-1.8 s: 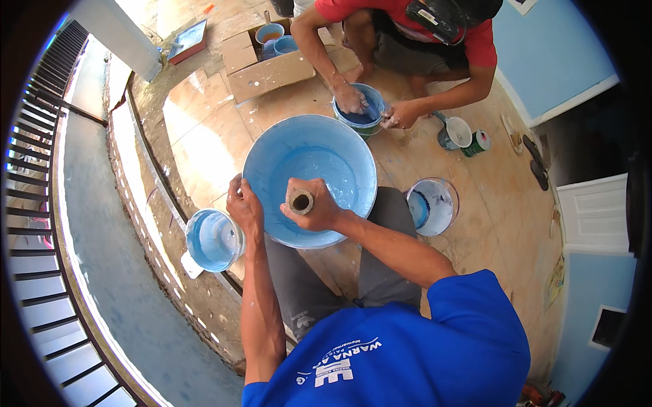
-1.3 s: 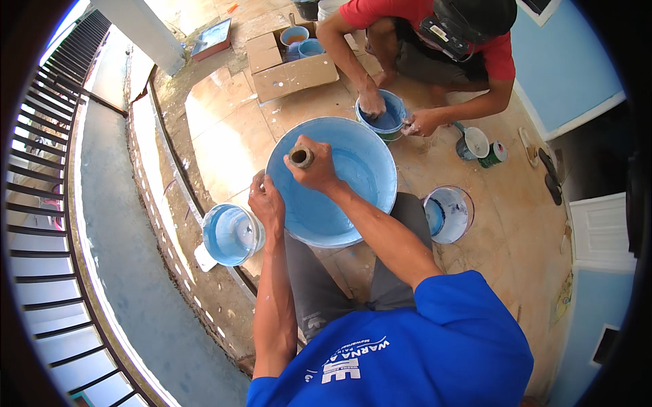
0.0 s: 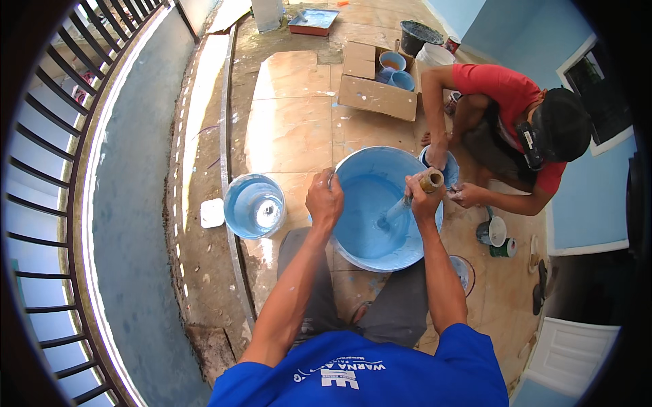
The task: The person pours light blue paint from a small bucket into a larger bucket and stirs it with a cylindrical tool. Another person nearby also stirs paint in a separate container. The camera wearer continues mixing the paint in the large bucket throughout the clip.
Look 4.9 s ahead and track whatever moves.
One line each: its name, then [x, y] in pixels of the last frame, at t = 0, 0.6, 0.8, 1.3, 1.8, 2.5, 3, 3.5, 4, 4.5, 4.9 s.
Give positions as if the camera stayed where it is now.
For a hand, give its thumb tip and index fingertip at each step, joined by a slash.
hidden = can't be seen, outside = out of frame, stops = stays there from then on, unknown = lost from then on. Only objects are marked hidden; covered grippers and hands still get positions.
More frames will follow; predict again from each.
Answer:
bamboo stirring stick: [412, 196] [407, 222] [413, 187] [401, 231] [366, 195] [400, 177] [382, 240] [382, 174] [415, 213] [367, 198] [406, 195]
right hand: [406, 178]/[413, 185] [396, 209]/[406, 213] [401, 172]/[409, 178] [378, 226]/[388, 230] [351, 186]/[364, 191] [385, 173]/[395, 179] [365, 231]/[377, 235] [367, 166]/[378, 173] [393, 208]/[402, 214] [349, 193]/[359, 198] [388, 196]/[398, 198]

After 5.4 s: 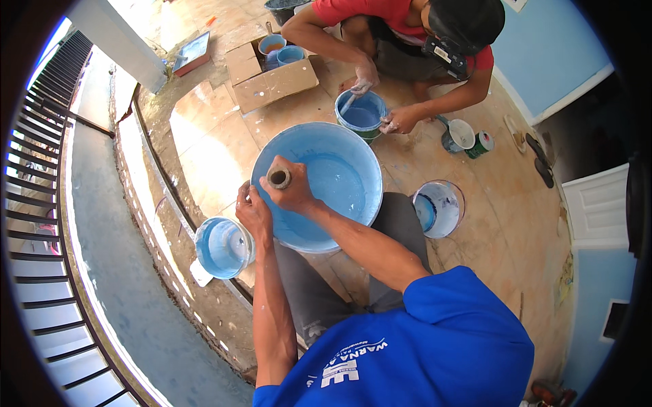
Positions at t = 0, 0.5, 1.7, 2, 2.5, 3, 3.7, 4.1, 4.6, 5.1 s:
bamboo stirring stick: [280, 178] [335, 164] [314, 166] [300, 201] [316, 156] [331, 207] [312, 219] [317, 166] [336, 205] [316, 145]
right hand: [263, 180]/[275, 179] [313, 164]/[324, 164] [293, 161]/[304, 164] [280, 206]/[292, 205] [296, 158]/[311, 160] [306, 211]/[319, 210] [289, 219]/[302, 216] [300, 166]/[313, 166] [316, 210]/[327, 207] [293, 151]/[304, 152]

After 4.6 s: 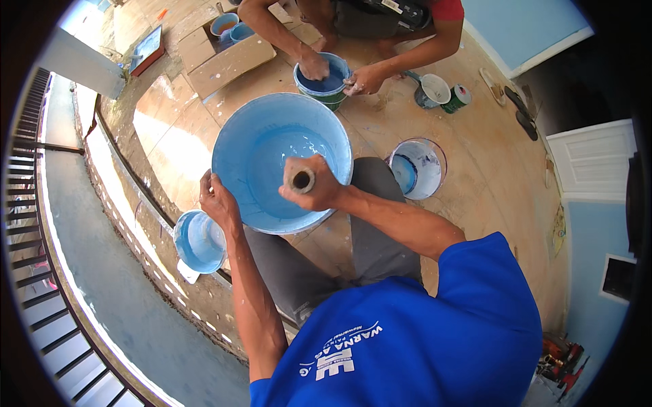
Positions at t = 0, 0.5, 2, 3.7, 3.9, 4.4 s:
bamboo stirring stick: [302, 180] [273, 119] [307, 208] [276, 123] [281, 160] [259, 204]
right hand: [281, 188]/[292, 183] [249, 129]/[261, 128] [290, 216]/[301, 211] [256, 134]/[268, 133] [260, 169]/[273, 163] [251, 216]/[259, 207]

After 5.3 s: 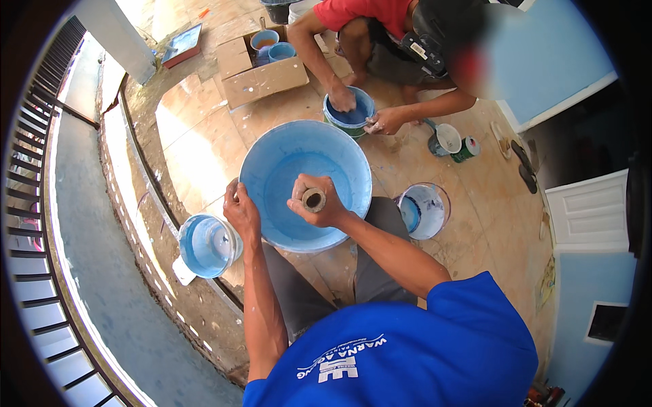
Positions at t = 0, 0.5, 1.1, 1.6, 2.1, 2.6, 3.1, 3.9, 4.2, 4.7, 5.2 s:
bamboo stirring stick: [313, 199] [292, 185] [317, 208] [318, 174] [316, 203] [322, 191] [313, 193] [286, 180] [311, 221] [320, 189] [319, 207]
right hand: [290, 200]/[304, 200] [269, 195]/[283, 193] [296, 211]/[308, 211] [305, 164]/[317, 165] [303, 203]/[315, 204] [314, 186]/[325, 183] [311, 191]/[321, 190] [281, 170]/[290, 169] [306, 223]/[316, 221] [319, 180]/[330, 177] [312, 209]/[323, 207]

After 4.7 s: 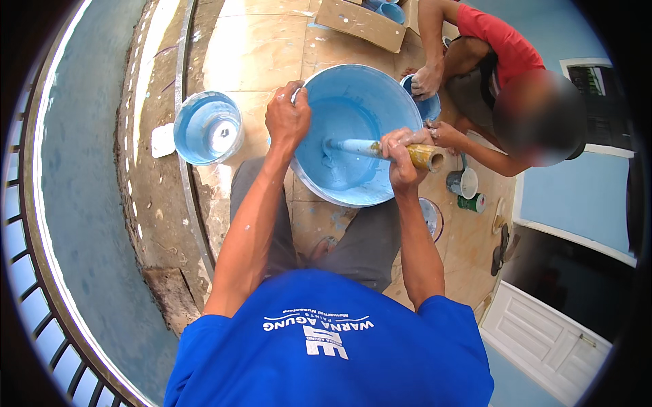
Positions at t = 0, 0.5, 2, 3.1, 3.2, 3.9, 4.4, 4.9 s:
bamboo stirring stick: [381, 150] [365, 164] [376, 169] [393, 168] [396, 174] [359, 209] [329, 225] [372, 232]
large bucket of light blue paint: [354, 135] [354, 135] [352, 136] [335, 149] [333, 154] [347, 167] [349, 170] [354, 180]
left hand: [302, 90]/[301, 84] [301, 90]/[300, 84] [304, 101]/[300, 98] [283, 119]/[280, 107] [285, 124]/[283, 111] [299, 146]/[294, 128] [297, 158]/[296, 137] [308, 168]/[305, 145]
right hand: [387, 141]/[398, 146] [357, 161]/[368, 167] [364, 161]/[377, 166] [385, 155]/[396, 163] [392, 162]/[404, 168] [328, 223]/[350, 213] [309, 265]/[331, 257] [363, 271]/[377, 259]

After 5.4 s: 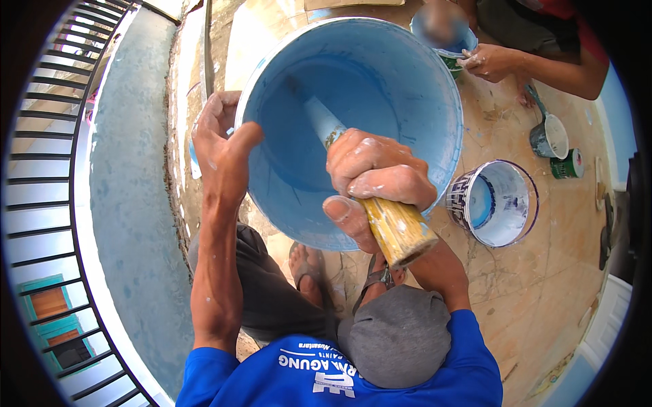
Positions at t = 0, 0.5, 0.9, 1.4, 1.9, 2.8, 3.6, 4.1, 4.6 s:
bamboo stirring stick: [351, 163] [311, 199] [314, 209] [320, 205] [333, 210] [310, 205] [291, 211] [302, 222] [338, 185]
left hand: [253, 128]/[252, 104] [251, 130]/[249, 107] [251, 131]/[249, 109] [256, 138]/[255, 111] [260, 142]/[258, 116] [264, 147]/[261, 122] [256, 147]/[255, 124] stops
right hand: [319, 210]/[357, 190] [286, 272]/[319, 258] [292, 284]/[326, 269] [297, 287]/[334, 270] [311, 286]/[349, 273] [287, 283]/[315, 269] [277, 294]/[292, 274] [295, 304]/[312, 288] [299, 261]/[336, 249]

